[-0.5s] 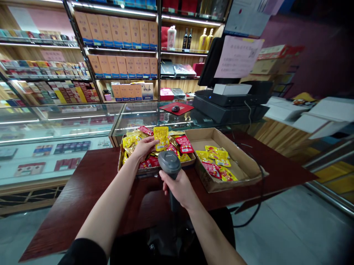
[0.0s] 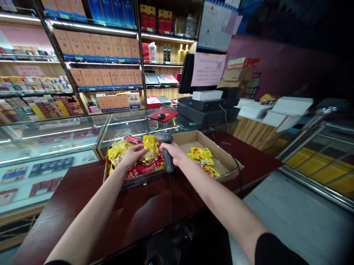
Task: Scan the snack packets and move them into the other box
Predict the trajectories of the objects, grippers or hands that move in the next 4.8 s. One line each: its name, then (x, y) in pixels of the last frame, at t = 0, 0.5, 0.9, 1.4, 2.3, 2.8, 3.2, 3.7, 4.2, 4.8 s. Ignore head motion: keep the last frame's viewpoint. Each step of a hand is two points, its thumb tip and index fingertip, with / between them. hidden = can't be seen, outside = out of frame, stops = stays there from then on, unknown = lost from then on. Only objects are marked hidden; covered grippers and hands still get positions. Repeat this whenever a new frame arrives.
gray barcode scanner: (166, 149) (203, 140) (196, 142) (160, 149) (157, 151) (156, 150) (159, 158) (156, 175) (157, 175) (165, 147)
yellow snack packet: (150, 146) (189, 139) hidden hidden hidden hidden hidden hidden hidden hidden
gold foil snack packet: hidden hidden hidden (142, 154) (143, 151) (145, 145) (146, 144) (147, 145) (146, 145) (152, 144)
left hand: (149, 150)/(149, 147) (187, 136)/(184, 135) (169, 137)/(166, 135) (138, 151)/(138, 149) (141, 146)/(136, 140) (146, 142)/(140, 141) (147, 145)/(142, 143) (147, 147)/(142, 144) (146, 146)/(142, 144) (149, 144)/(144, 141)
right hand: (160, 148)/(158, 145) (196, 135)/(197, 135) (191, 137)/(191, 137) (153, 145)/(154, 146) (150, 148)/(149, 148) (151, 148)/(149, 145) (148, 155)/(149, 155) (146, 173)/(149, 178) (147, 174)/(150, 180) (158, 144)/(158, 142)

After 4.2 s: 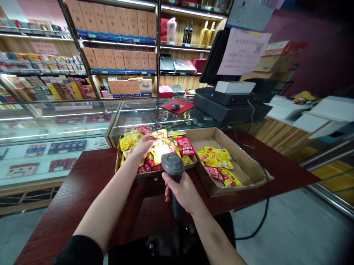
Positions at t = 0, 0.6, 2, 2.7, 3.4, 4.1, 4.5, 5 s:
gray barcode scanner: (174, 177) (185, 145) (178, 145) (174, 142) (180, 146) (169, 176) (172, 176) (172, 174)
gold foil snack packet: (161, 139) (167, 139) (201, 143) stops
yellow snack packet: hidden (162, 152) (162, 152) (156, 139) (163, 139) (159, 132) stops
left hand: (162, 141)/(156, 138) (165, 139)/(159, 135) (159, 143)/(157, 140) (158, 142)/(149, 128) (164, 140)/(160, 138) (157, 135)/(156, 133) stops
right hand: (163, 174)/(166, 180) (176, 141)/(176, 138) (169, 142)/(171, 141) (165, 139)/(164, 137) (172, 145)/(172, 142) (158, 174)/(160, 175) (160, 174)/(163, 176) (161, 172)/(163, 173)

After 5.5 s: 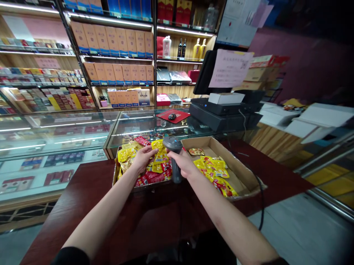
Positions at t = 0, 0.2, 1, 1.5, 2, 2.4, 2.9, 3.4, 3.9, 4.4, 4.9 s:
gray barcode scanner: (175, 157) (182, 154) (230, 150) (178, 149) (172, 152) (177, 153) (175, 159) (177, 167) (172, 189) stops
yellow snack packet: (159, 149) (169, 150) (212, 165) hidden hidden hidden hidden hidden hidden hidden hidden
gold foil snack packet: hidden hidden hidden (165, 153) (162, 154) (160, 155) (161, 160) (160, 160) (159, 156) stops
left hand: (159, 149)/(158, 147) (168, 148)/(166, 145) (204, 140)/(199, 137) (157, 144)/(156, 142) unknown
right hand: (167, 154)/(167, 151) (175, 150)/(174, 148) (223, 141)/(221, 139) (171, 146)/(172, 145) (165, 150)/(166, 149) (170, 151)/(168, 149) (168, 155)/(164, 153) (169, 166)/(169, 161) (161, 186)/(163, 189) stops

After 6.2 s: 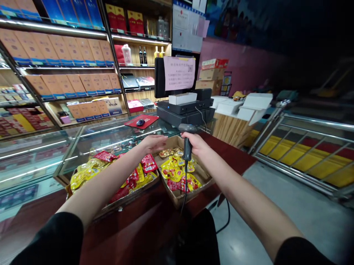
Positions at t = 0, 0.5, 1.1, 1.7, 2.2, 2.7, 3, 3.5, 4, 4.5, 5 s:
gray barcode scanner: (188, 141) (147, 160) (137, 169) (129, 170) (120, 189) (120, 193) (121, 191) (125, 182) (149, 156) (187, 147) (177, 150)
red snack packet: (133, 177) (133, 177) (125, 173) (119, 169) (115, 160) (115, 159) (114, 159) (114, 160) (135, 159) (173, 147) (172, 159)
left hand: (168, 137)/(165, 137) (124, 158)/(125, 155) (115, 168)/(117, 170) (116, 170)/(114, 165) (114, 164)/(109, 161) (114, 161)/(109, 159) (113, 162)/(108, 160) (113, 163)/(109, 160) (132, 159)/(130, 156) (169, 144)/(169, 143) (157, 147)/(156, 146)
right hand: (181, 136)/(181, 135) (139, 158)/(139, 157) (130, 169)/(130, 167) (120, 169)/(121, 163) (107, 194)/(112, 192) (108, 196)/(112, 200) (109, 194)/(113, 199) (115, 182)/(117, 179) (144, 152)/(144, 151) (182, 141)/(182, 140) (172, 145)/(171, 145)

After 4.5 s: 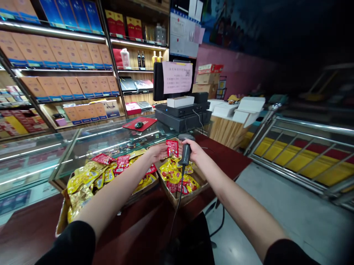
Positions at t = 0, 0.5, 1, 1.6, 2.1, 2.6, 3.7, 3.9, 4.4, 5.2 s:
gray barcode scanner: (186, 149) (176, 153) (155, 159) (137, 164) (128, 194) (128, 206) (128, 196) (138, 165) (172, 145) (165, 149)
red snack packet: (173, 149) (172, 161) (172, 161) (172, 161) (172, 161) (172, 161) (172, 161) (172, 161) hidden hidden
red snack packet: (151, 169) (151, 169) (147, 164) (126, 168) (122, 168) (122, 168) (122, 167) (125, 167) (160, 149) (177, 160)
left hand: (168, 147)/(168, 145) (157, 149)/(156, 148) (139, 161)/(138, 161) (124, 168)/(122, 167) (116, 169)/(117, 168) (116, 169)/(117, 167) (114, 169)/(114, 167) (116, 166)/(115, 165) (154, 143)/(155, 144) (139, 150)/(140, 151)
right hand: (181, 143)/(181, 143) (172, 147)/(170, 147) (149, 155)/(149, 154) (131, 162)/(131, 162) (113, 198)/(118, 197) (116, 210)/(122, 211) (116, 198)/(119, 197) (128, 165)/(128, 162) (164, 140)/(164, 140) (158, 145)/(156, 144)

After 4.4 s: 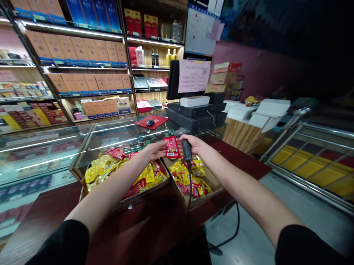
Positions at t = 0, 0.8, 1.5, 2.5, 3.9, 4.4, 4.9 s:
gray barcode scanner: (186, 145) (178, 148) hidden (146, 163) (142, 198) (157, 163) (199, 150)
red snack packet: (172, 148) (188, 161) (188, 161) (188, 161) (188, 161) (188, 161) hidden
red snack packet: (116, 153) (116, 153) (117, 153) (132, 155) (134, 162) (142, 158) (185, 151)
left hand: (167, 142)/(168, 143) (153, 148)/(153, 149) (112, 149)/(112, 150) (130, 159)/(128, 158) (133, 166)/(131, 164) (141, 161)/(138, 160) (183, 148)/(181, 145)
right hand: (178, 140)/(178, 140) (171, 144)/(170, 143) unknown

